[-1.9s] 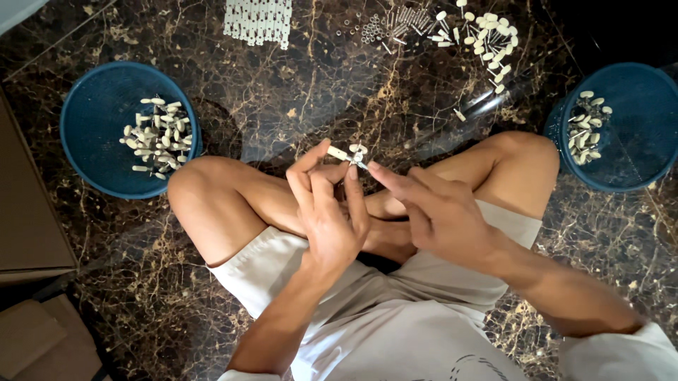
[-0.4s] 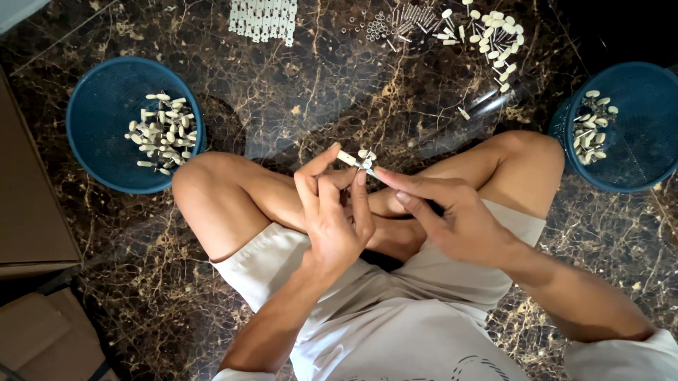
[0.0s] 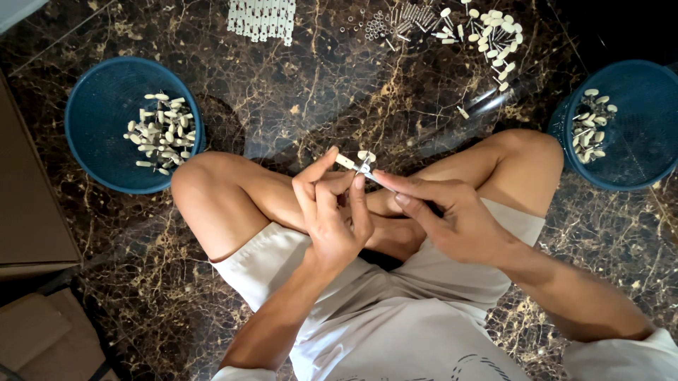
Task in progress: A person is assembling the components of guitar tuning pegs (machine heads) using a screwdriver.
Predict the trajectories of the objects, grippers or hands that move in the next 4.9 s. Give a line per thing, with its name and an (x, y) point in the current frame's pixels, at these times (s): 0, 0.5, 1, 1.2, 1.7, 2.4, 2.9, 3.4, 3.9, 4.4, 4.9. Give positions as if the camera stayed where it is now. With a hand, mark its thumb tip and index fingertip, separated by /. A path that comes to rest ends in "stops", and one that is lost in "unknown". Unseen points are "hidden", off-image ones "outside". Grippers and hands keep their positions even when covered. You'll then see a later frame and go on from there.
metal tuner plate assembly: (363, 167) (328, 140) (326, 154) (339, 173) (331, 187) (339, 187) (374, 185) (375, 190) (381, 182) (383, 173) (385, 173)
black-handled screwdriver: (383, 182) (423, 160) (421, 119) stops
cream-button tuning key: (501, 85) (501, 85) (501, 85) (501, 85) hidden hidden (383, 205) (379, 200) (394, 200) stops
left hand: (355, 174)/(353, 176) (325, 155)/(325, 158) (317, 157)/(325, 164) (334, 164)/(336, 161) (329, 197)/(328, 182) (333, 204)/(348, 197) (368, 215)/(368, 193) (365, 219)/(366, 195) (367, 226)/(364, 205) (368, 207)/(374, 192) (368, 211)/(370, 199)
right hand: (400, 198)/(379, 173) (409, 166)/(400, 152) (413, 126)/(412, 119) (411, 127)/(411, 120) (480, 83)/(504, 67) (447, 86)/(454, 87) (384, 213)/(391, 202) (384, 207)/(390, 188) (385, 208)/(403, 181) (386, 202)/(394, 192) (394, 207)/(397, 188)

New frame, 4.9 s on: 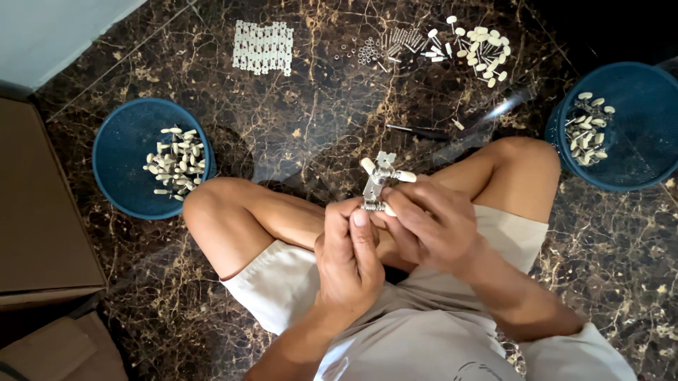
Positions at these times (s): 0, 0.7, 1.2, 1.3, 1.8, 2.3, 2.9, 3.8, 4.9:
metal tuner plate assembly: (376, 184) (384, 198) (395, 189) (387, 180) (332, 191) (323, 203) (320, 201) (361, 198) (341, 193)
cream-button tuning key: (382, 208) (382, 214) (391, 204) (394, 197) (346, 202) (336, 198) (333, 199) (376, 201) (351, 196)
left hand: (361, 220)/(364, 209) (376, 241)/(376, 193) (372, 230)/(385, 190) (367, 218)/(380, 188) (327, 212)/(339, 201) (322, 220)/(325, 203) (323, 223)/(314, 202) (360, 218)/(354, 211) (345, 207)/(333, 182)
right hand: (384, 215)/(387, 197) (387, 225)/(393, 170) (392, 212)/(404, 162) (385, 200)/(414, 145) (439, 103)/(435, 100) (381, 72)/(389, 65) (431, 72)/(435, 60) (379, 197)/(373, 196) (358, 88)/(356, 82)

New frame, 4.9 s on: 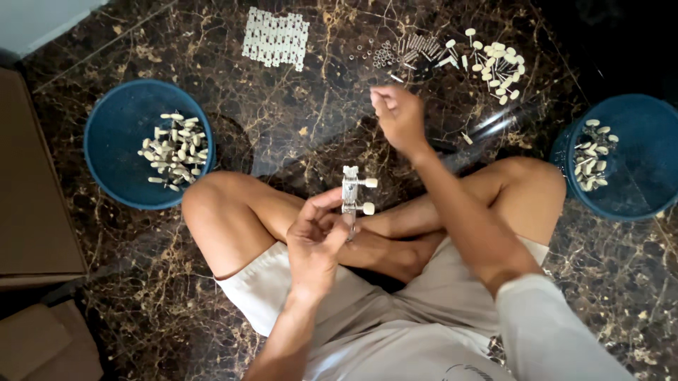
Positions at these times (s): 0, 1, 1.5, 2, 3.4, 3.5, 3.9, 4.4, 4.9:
metal tuner plate assembly: (350, 202) (339, 184) (341, 199) (377, 208) (391, 209) (392, 210) (392, 205) (392, 207) (360, 196)
cream-button tuning key: (362, 208) (351, 187) (354, 202) (396, 214) (409, 217) (410, 217) (406, 209) (407, 213) (379, 199)
small metal gear: hidden hidden hidden (404, 229) (386, 233) (383, 236) (380, 231) hidden hidden
left hand: (352, 216)/(342, 190) (341, 196)/(334, 181) (343, 213)/(335, 196) (383, 231)/(372, 214) (391, 236)/(385, 219) (390, 237)/(384, 219) (389, 233)/(382, 214) (390, 232)/(379, 212) (361, 221)/(354, 203)
right hand: (371, 95)/(370, 88) (367, 143)/(368, 135) (380, 143)/(381, 133) (403, 239)/(409, 223) (396, 238)/(412, 234) (396, 238)/(417, 230) (382, 243)/(393, 227) (399, 246)/(404, 237) (465, 191)/(470, 194)

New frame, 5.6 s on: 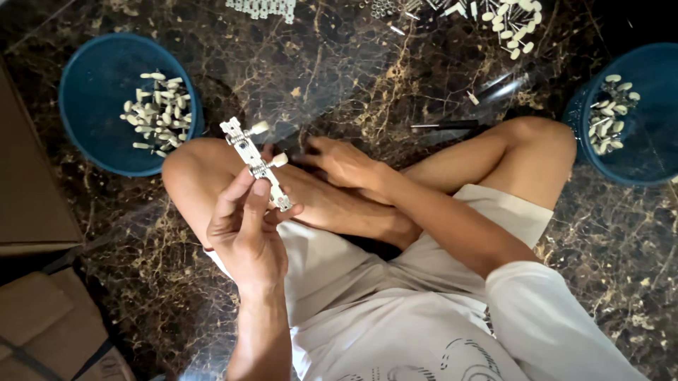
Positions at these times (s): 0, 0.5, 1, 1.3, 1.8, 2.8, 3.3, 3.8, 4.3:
metal tuner plate assembly: (256, 164) (244, 172) (283, 174) (350, 170) (371, 173) (376, 173) (378, 174) (375, 179) (323, 171)
cream-button tuning key: (273, 162) (261, 169) (301, 174) (370, 172) (391, 181) (394, 179) (397, 178) (394, 179) (340, 169)
small metal gear: hidden hidden hidden (396, 193) (382, 196) (379, 189) (382, 190) (377, 189) (326, 180)
left hand: (262, 185)/(253, 167) (249, 194)/(238, 177) (282, 199)/(276, 181) (346, 198)/(339, 175) (369, 211)/(364, 188) (373, 210)/(368, 186) (374, 204)/(368, 181) (372, 203)/(365, 181) (322, 198)/(315, 173)
right hand: (308, 174)/(298, 161) (282, 156)/(281, 147) (330, 154)/(326, 141) (389, 203)/(398, 184) (385, 201)/(391, 191) (381, 202)/(395, 188) (389, 195)/(398, 189) (384, 190)/(394, 189) (416, 112)/(416, 115)

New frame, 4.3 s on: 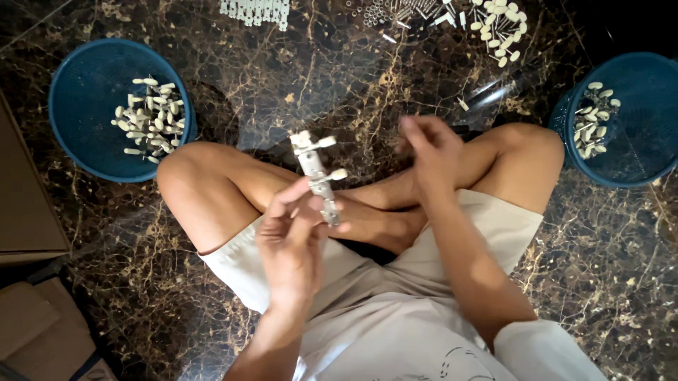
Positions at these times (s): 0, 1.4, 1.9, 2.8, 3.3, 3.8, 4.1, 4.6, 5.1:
metal tuner plate assembly: (316, 178) (393, 198) (397, 205) (402, 206) (399, 206) (399, 206) (398, 205) (385, 202) (379, 196)
black-handled screwdriver: (458, 130) (458, 130) (458, 130) (458, 130) (458, 130) (458, 130) (458, 130) (431, 135) (457, 101)
cream-button tuning key: (333, 176) (410, 198) (405, 206) (407, 209) (410, 207) (406, 207) (415, 207) (402, 205) (397, 197)
small metal gear: (319, 186) (394, 207) (396, 213) (400, 215) (399, 215) (398, 215) (398, 213) (385, 212) (380, 206)
left hand: (315, 205)/(308, 180) (384, 224)/(381, 196) (388, 231)/(388, 202) (393, 232)/(394, 207) (387, 232)/(389, 204) (389, 232)/(388, 206) (387, 230)/(388, 205) (375, 226)/(372, 201) (367, 221)/(365, 198)
right hand: (406, 120)/(406, 122) (421, 218)/(427, 209) (405, 217)/(403, 216) (404, 218)/(411, 218) (428, 221)/(405, 225) (393, 258)/(405, 219) (441, 217)/(443, 206) (439, 139)/(432, 129) (447, 101)/(446, 82)

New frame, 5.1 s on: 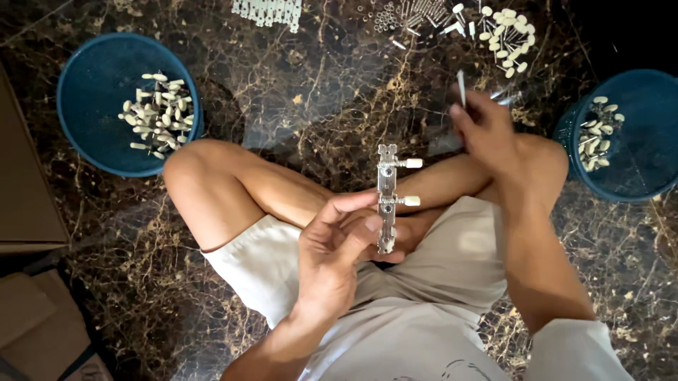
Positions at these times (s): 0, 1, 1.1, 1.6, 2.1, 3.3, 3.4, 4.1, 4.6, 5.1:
metal tuner plate assembly: (387, 199) (386, 200) (386, 201) (388, 200) (388, 198) (353, 179) (355, 181) (349, 173) (359, 171) (367, 184)
black-handled screwdriver: (464, 108) (569, 188) (518, 212) (462, 224) (442, 236) (422, 246) (422, 246) (418, 216) (416, 228) (421, 230)
cream-button tuning key: (405, 200) (403, 200) (402, 201) (403, 200) (402, 197) (371, 179) (374, 180) (359, 176) (361, 187) (352, 188)
white-sleeved string post: hidden hidden hidden hidden hidden hidden hidden (331, 181) (336, 182) (335, 198)
small metal gear: (388, 208) (387, 208) (387, 210) (389, 208) (388, 205) (357, 193) (359, 195) (349, 188) (354, 192) (361, 207)
left hand: (374, 223)/(372, 200) (373, 222)/(370, 202) (374, 223)/(371, 204) (376, 222)/(375, 201) (375, 219)/(376, 195) (354, 211)/(338, 183) (357, 211)/(341, 185) (341, 206)/(306, 169) (338, 210)/(312, 167) (344, 228)/(311, 184)
right hand: (454, 107)/(453, 89) (531, 202)/(577, 146) (483, 226)/(489, 186) (467, 243)/(501, 209) (461, 243)/(450, 254) (460, 310)/(479, 295) (460, 324)/(458, 297) (436, 230)/(419, 211) (422, 236)/(417, 220) (426, 229)/(424, 222)

